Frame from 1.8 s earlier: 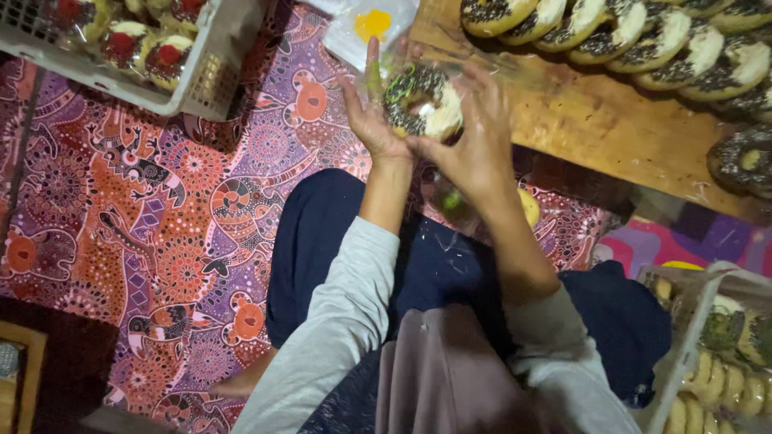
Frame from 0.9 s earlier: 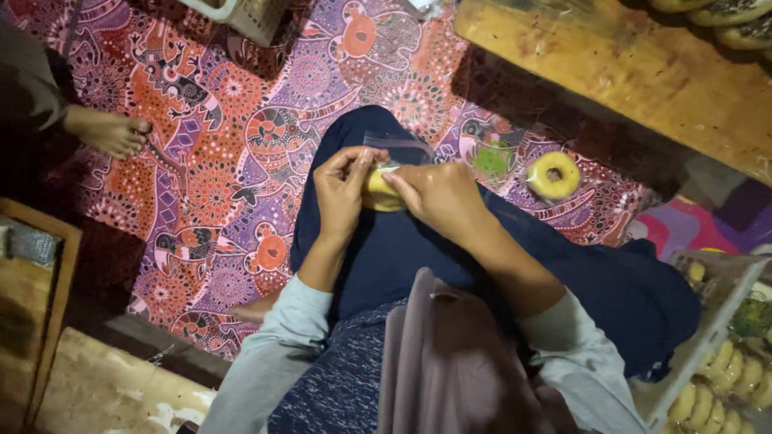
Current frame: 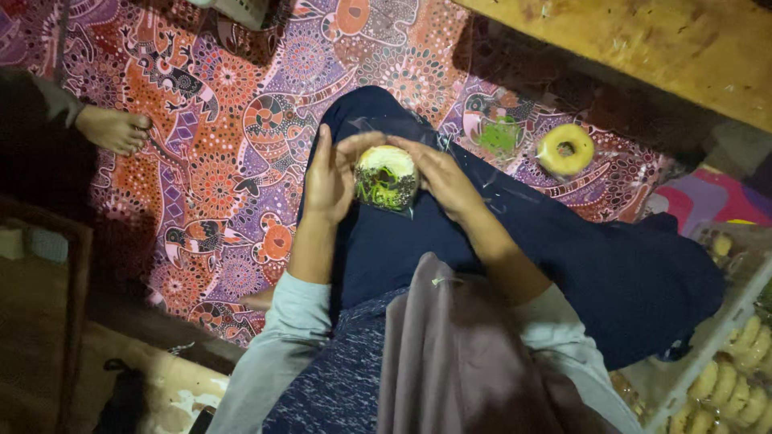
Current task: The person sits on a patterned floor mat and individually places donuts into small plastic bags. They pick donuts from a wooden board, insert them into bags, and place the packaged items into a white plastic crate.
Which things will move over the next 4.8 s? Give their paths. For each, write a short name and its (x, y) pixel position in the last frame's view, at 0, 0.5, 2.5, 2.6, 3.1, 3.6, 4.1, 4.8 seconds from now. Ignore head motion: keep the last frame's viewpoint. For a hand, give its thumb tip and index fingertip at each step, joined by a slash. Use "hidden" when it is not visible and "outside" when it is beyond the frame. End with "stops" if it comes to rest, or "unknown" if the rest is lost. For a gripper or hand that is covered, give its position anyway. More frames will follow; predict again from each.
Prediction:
chocolate sprinkle donut with cream: (387, 177) (380, 155) hidden hidden hidden hidden hidden hidden
clear bag with green print: (387, 183) (377, 157) hidden hidden hidden hidden hidden hidden
clear bag with green print: (497, 134) (497, 134) (501, 133) (509, 128) (534, 119) (545, 84) outside outside
left hand: (332, 127)/(374, 129) (346, 154)/(347, 170) (498, 106)/(502, 98) (500, 104)/(506, 98) (529, 110)/(539, 94) (521, 54)/(525, 42) outside outside
right hand: (413, 151)/(394, 144) (409, 140)/(419, 156) outside (695, 177)/(726, 154) (543, 95)/(548, 86) (591, 76)/(599, 58) (530, 28)/outside outside

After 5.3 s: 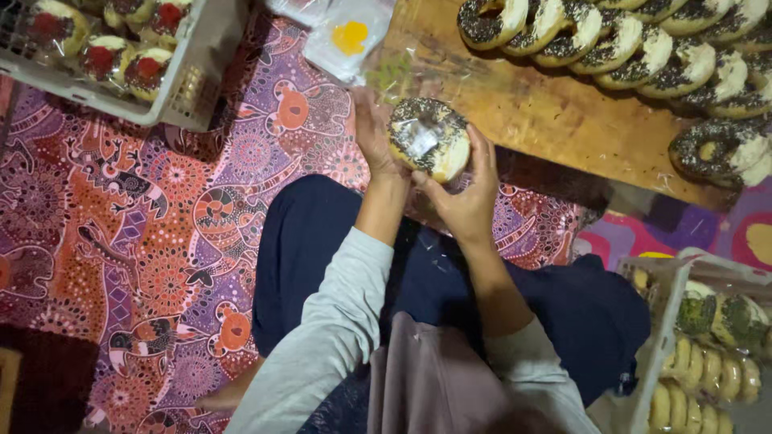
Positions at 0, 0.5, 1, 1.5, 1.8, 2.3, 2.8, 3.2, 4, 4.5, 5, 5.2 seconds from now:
chocolate sprinkle donut with cream: (428, 139) (463, 159) (441, 191) (325, 297) (315, 303) (324, 285) (319, 298) (331, 302) (337, 292) (317, 257) (333, 255) (382, 230)
clear bag with green print: (410, 106) (459, 147) (438, 182) (332, 281) (319, 297) (327, 274) (324, 283) (335, 290) (340, 290) (320, 248) (333, 255) (381, 231)
left hand: (363, 98)/(388, 64) (471, 199)/(422, 164) (452, 256)/(446, 216) (314, 253)/(322, 250) (315, 254)/(319, 243) (303, 244)/(311, 238) (301, 244)/(309, 238) (316, 248)/(324, 243) (312, 277)/(325, 258) (282, 216)/(286, 227) (307, 240)/(306, 253) (364, 242)/(363, 241)
right hand: (418, 172)/(469, 123) (455, 173)/(489, 141) (449, 216)/(468, 169) (343, 274)/(341, 267) (321, 264)/(301, 246) (360, 278)/(360, 252) (355, 246)/(360, 234) (359, 294)/(364, 276) (364, 255)/(354, 248) (351, 197)/(348, 202) (357, 238)/(367, 248) (402, 216)/(406, 211)

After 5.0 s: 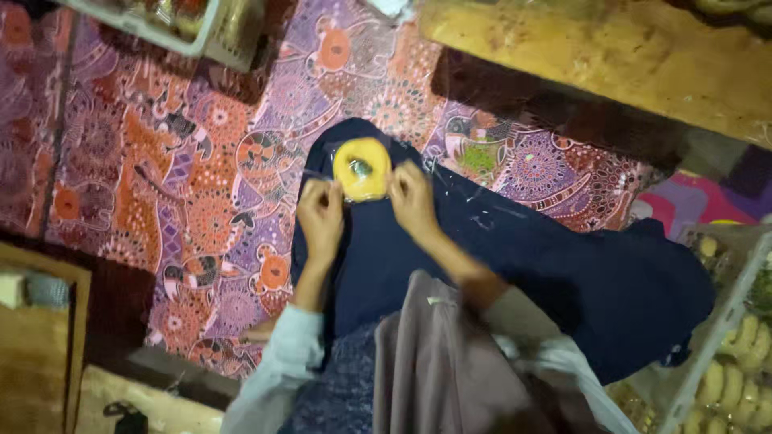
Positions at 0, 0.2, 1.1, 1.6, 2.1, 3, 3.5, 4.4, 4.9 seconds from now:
chocolate sprinkle donut with cream: (362, 169) (408, 154) (569, 148) stops
clear bag with green print: (362, 171) (408, 156) (567, 149) stops
clear bag with green print: (476, 158) (476, 158) (467, 140) (463, 148) (482, 149) (497, 115) outside outside outside
left hand: (335, 159)/(333, 174) (394, 167)/(394, 167) (473, 101)/(473, 102) (464, 107)/(463, 109) (471, 135)/(472, 129) (488, 89)/(496, 58) (508, 44)/(498, 7) outside (523, 58)/(489, 20)
right hand: (386, 164)/(397, 176) (436, 147)/(441, 143) (500, 122)/(504, 125) (512, 124)/(513, 126) (533, 119)/(534, 116) (522, 104)/(525, 86) (511, 58)/outside (501, 12)/outside (494, 25)/outside

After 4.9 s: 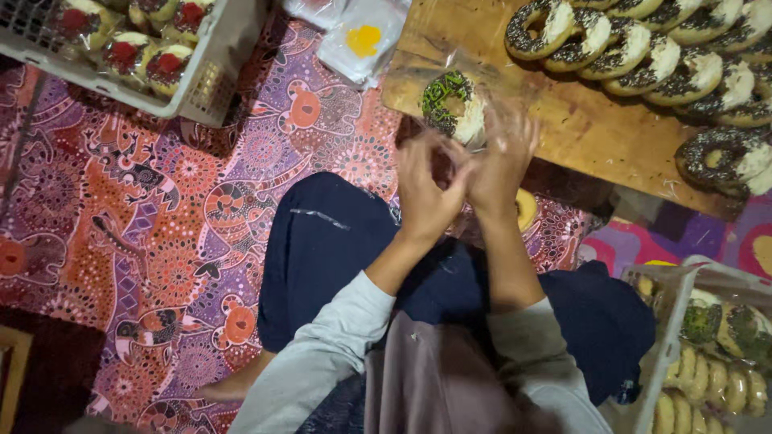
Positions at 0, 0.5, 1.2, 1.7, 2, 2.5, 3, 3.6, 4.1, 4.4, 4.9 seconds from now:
chocolate sprinkle donut with cream: (525, 210) (525, 210) (525, 210) (525, 210) (525, 210) (525, 210) (512, 214) (487, 189) outside (696, 395) (696, 395)
clear bag with green print: (525, 210) (525, 210) (525, 210) (525, 210) (525, 210) (525, 210) (512, 214) (486, 189) outside (694, 398) (694, 398)
chocolate sprinkle donut with cream: (456, 108) (329, 270) (322, 278) (327, 280) (329, 273) (344, 260) (519, 212) (515, 227) outside (733, 428) hidden
clear bag with green print: (454, 100) (335, 260) (329, 265) (332, 277) (333, 267) (346, 256) (518, 212) (509, 223) outside (730, 426) hidden
clear bag with green print: hidden hidden hidden hidden hidden hidden hidden hidden hidden (433, 211) (470, 221)
left hand: (470, 168)/(440, 138) (313, 246)/(319, 236) (299, 257)/(306, 249) (266, 253)/(301, 241) (298, 250)/(309, 251) (326, 267)/(324, 280) (499, 203)/(484, 208) (517, 241)/(506, 205) (500, 266)/(506, 258) (433, 189)/(431, 184) (468, 217)/(461, 194)
right hand: (445, 139)/(482, 95) (344, 254)/(355, 243) (355, 218)/(349, 194) (351, 262)/(338, 245) (358, 236)/(347, 237) (396, 250)/(407, 246) (528, 206)/(543, 204) (587, 223)/(560, 215) outside/(729, 420) outside (481, 211)/(485, 198)

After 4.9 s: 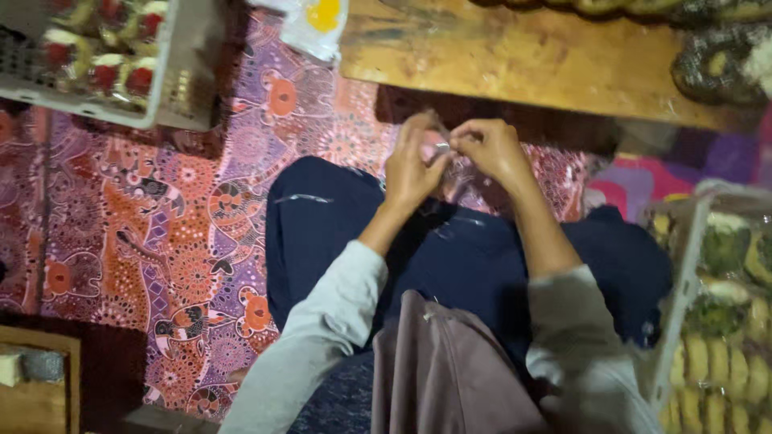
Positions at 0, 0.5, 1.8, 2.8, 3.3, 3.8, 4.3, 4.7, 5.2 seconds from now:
chocolate sprinkle donut with cream: hidden outside (400, 40) (348, 81) (314, 199) (291, 245) (307, 217) (307, 232) (350, 177)
clear bag with green print: (444, 157) (423, 119) (380, 18) (347, 76) (324, 197) (300, 240) (313, 209) (311, 228) (351, 178)
left hand: (441, 152)/(429, 131) (402, 106)/(399, 100) (330, 29)/outside (345, 108)/(347, 89) (302, 206)/(304, 195) (290, 213)/(295, 205) (258, 219)/(255, 204) (278, 217)/(289, 214) (331, 194)/(332, 201)
right hand: (452, 145)/(456, 131) (451, 124)/(439, 112) (401, 84)/(425, 12) (354, 114)/(371, 58) (327, 205)/(345, 188) (275, 229)/(252, 204) (321, 230)/(318, 197) (325, 192)/(324, 198) (381, 173)/(390, 162)

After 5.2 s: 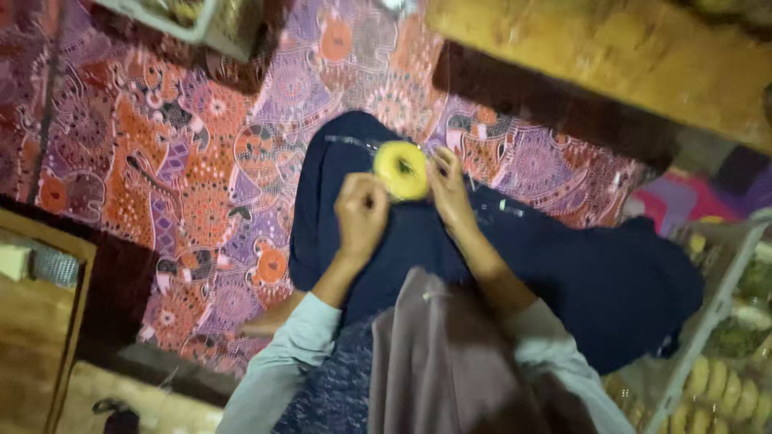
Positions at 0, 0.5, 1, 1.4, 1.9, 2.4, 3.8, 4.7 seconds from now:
chocolate sprinkle donut with cream: (402, 170) (523, 121) (519, 107) (509, 95) (509, 129) stops
clear bag with green print: (399, 170) (521, 121) (519, 107) (509, 95) (509, 129) stops
pack of green-print plastic bags: hidden outside outside outside outside outside (321, 65) (357, 12)
left hand: (381, 185)/(380, 192) outside outside outside outside (264, 21)/outside (306, 81)/(331, 51) (341, 34)/(349, 24)
right hand: (429, 168)/(438, 157) (536, 105)/(555, 93) (528, 94)/(531, 89) (512, 81)/(507, 80) (417, 78)/(411, 73) (318, 14)/outside (367, 34)/(372, 25) outside

